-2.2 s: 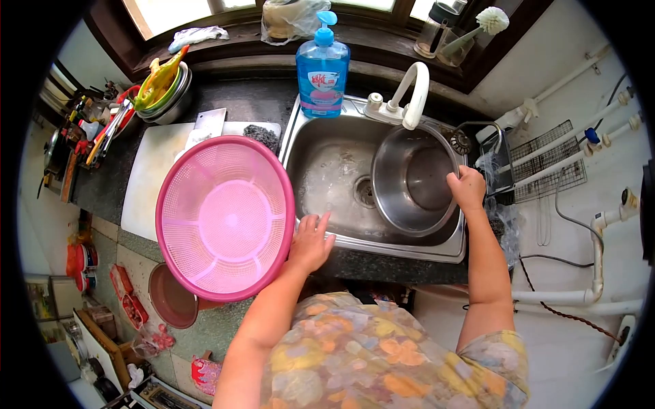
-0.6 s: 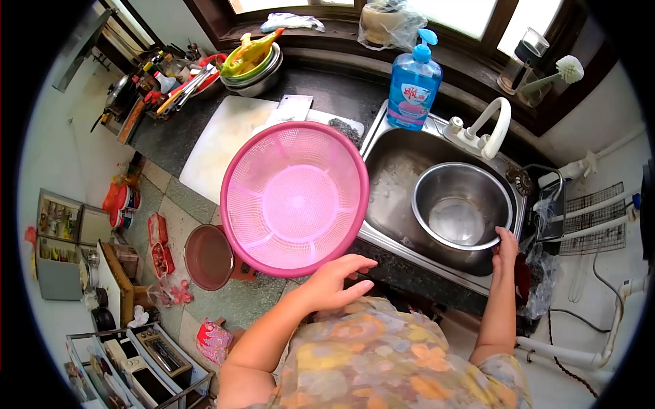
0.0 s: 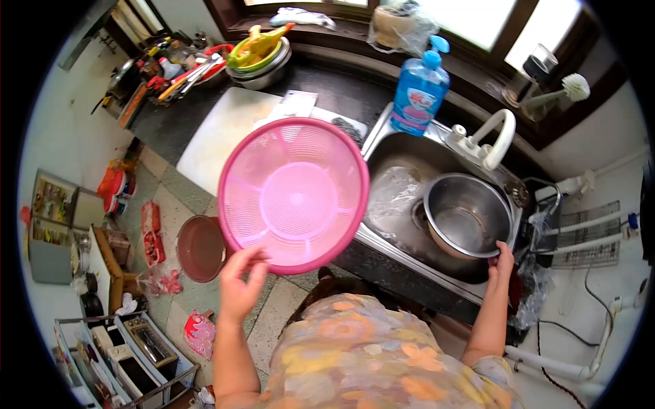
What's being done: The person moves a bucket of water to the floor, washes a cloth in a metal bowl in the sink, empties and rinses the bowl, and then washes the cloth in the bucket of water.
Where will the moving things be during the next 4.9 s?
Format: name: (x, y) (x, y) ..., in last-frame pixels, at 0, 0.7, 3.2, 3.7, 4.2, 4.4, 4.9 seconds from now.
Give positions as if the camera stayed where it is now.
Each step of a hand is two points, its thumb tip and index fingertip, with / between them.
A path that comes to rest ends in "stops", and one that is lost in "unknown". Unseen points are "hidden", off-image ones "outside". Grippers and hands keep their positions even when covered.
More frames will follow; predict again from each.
stainless steel bowl: (468, 216) (474, 214) (402, 241) stops
left hand: (262, 266)/(262, 249) (226, 256)/(232, 255) (224, 268)/(229, 271) (227, 256)/(235, 252) (253, 241)/(264, 232) (264, 240)/(273, 232) (252, 288)/(261, 289)
right hand: (499, 240)/(501, 246) (497, 247)/(499, 258) (464, 237)/(470, 212) (454, 224)/(456, 217) (401, 220)/(402, 212) (394, 213)/(393, 204) (389, 233)/(388, 231)

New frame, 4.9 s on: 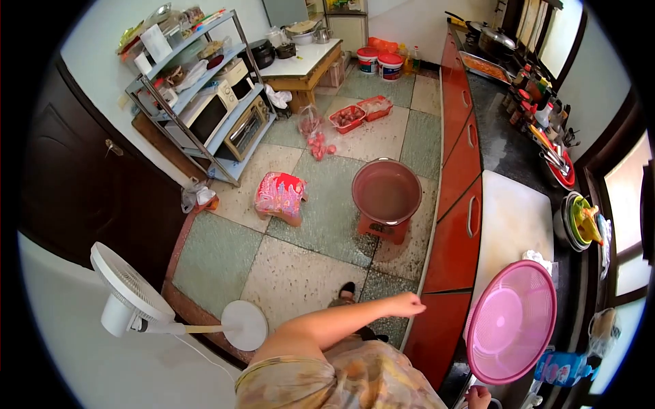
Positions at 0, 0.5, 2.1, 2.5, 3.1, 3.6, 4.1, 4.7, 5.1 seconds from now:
dark red cloth: (215, 61) (215, 61) (215, 61) (216, 58) (262, 44) (335, 70) (351, 85) (355, 107) (372, 152)
left hand: (424, 310)/(418, 312) (310, 227)/(304, 231) (223, 66)/(218, 64) (219, 59)/(215, 55) (255, 40)/(260, 39) (327, 58)/(332, 65) (350, 74)/(352, 83) (350, 96)/(362, 108) (374, 132)/(380, 137)
right hand: (473, 390)/(473, 388) (405, 322)/(405, 331) (356, 113)/(358, 116) (317, 77)/(321, 80) (286, 44)/(289, 45) (346, 66)/(342, 68) (359, 79)/(358, 84) (356, 97)/(364, 104) (372, 160)/(379, 168)

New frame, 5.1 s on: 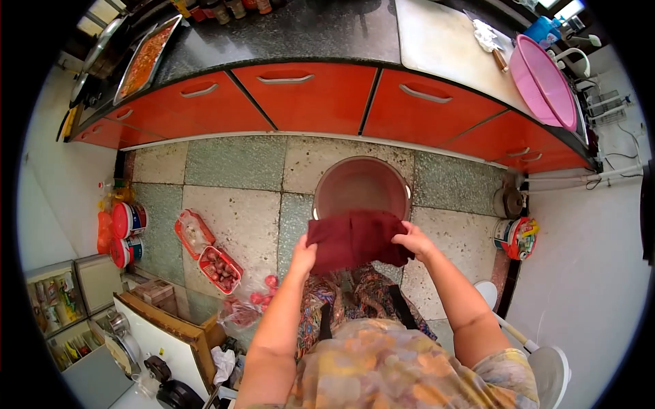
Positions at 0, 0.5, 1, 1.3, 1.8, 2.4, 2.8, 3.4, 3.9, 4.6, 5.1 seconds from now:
dark red cloth: (355, 240) (357, 196) (354, 194) (357, 193) (357, 189) (357, 201) (353, 200) (352, 188) (357, 194) (352, 200) (366, 190)
left hand: (317, 244)/(319, 233) (341, 212)/(339, 196) (346, 197)/(341, 199) (346, 189)/(360, 196) (357, 194)/(358, 196) (344, 208)/(339, 197) (346, 197)/(357, 201) (348, 195)/(356, 196) (340, 200)/(338, 200) (336, 204)/(334, 202) (356, 197)/(359, 194)
right hand: (393, 240)/(391, 226) (382, 210)/(379, 195) (367, 211)/(365, 203) (352, 220)/(356, 215) (360, 195)/(360, 194) (369, 208)/(368, 196) (355, 215)/(354, 210) (351, 196)/(352, 192) (372, 196)/(375, 191) (364, 215)/(363, 201) (370, 196)/(368, 188)

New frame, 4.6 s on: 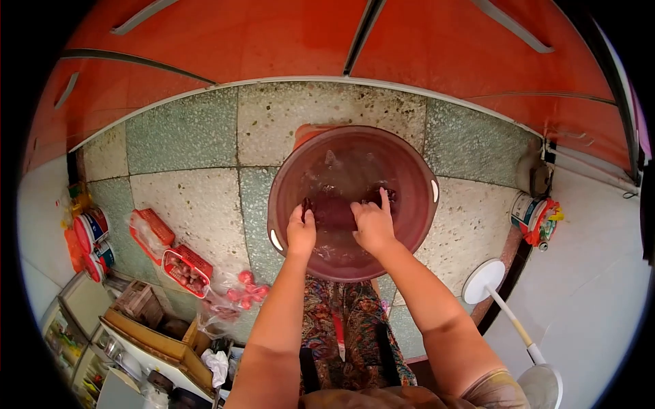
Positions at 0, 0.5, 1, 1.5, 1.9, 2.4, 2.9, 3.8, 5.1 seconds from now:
dark red cloth: (337, 213) (366, 221) (374, 233) (377, 239) (366, 238) (357, 229) (355, 241) (377, 267) (402, 323)
left hand: (310, 210)/(307, 204) (344, 212)/(350, 200) (360, 235)/(352, 199) (340, 244)/(336, 228) (327, 231)/(320, 217) (312, 226)/(306, 211) (342, 234)/(353, 240) (380, 269)/(393, 278) (403, 335)/(410, 341)
right hand: (357, 233)/(356, 207) (374, 237)/(369, 208) (397, 231)/(398, 209) (403, 234)/(404, 221) (388, 250)/(385, 233) (390, 245)/(395, 233) (368, 236)/(376, 219) (394, 234)/(382, 208) (445, 300)/(411, 240)

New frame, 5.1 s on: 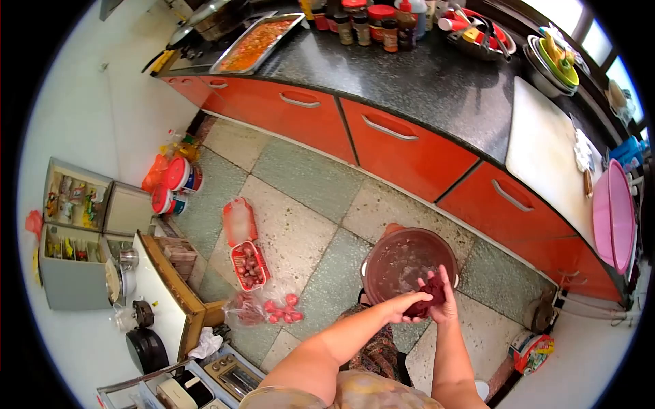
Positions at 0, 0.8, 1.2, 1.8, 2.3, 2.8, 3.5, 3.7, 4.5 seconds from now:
dark red cloth: (429, 296) (430, 293) (428, 297) (429, 302) (436, 305) (435, 293) (430, 292) (427, 292) (374, 317)
left hand: (429, 295)/(428, 308) (435, 309)/(426, 308) (438, 312)/(430, 300) (437, 306)/(430, 312) (440, 304)/(438, 317) (436, 311)/(426, 305) (430, 307)/(414, 290) (426, 311)/(412, 295) (369, 338)/(361, 312)
right hand: (448, 283)/(442, 267) (434, 274)/(428, 272) (433, 275)/(432, 276) (448, 277)/(436, 266) (450, 268)/(442, 259) (436, 263)/(429, 260) (438, 266)/(432, 263) (437, 268)/(432, 265) (380, 307)/(378, 303)

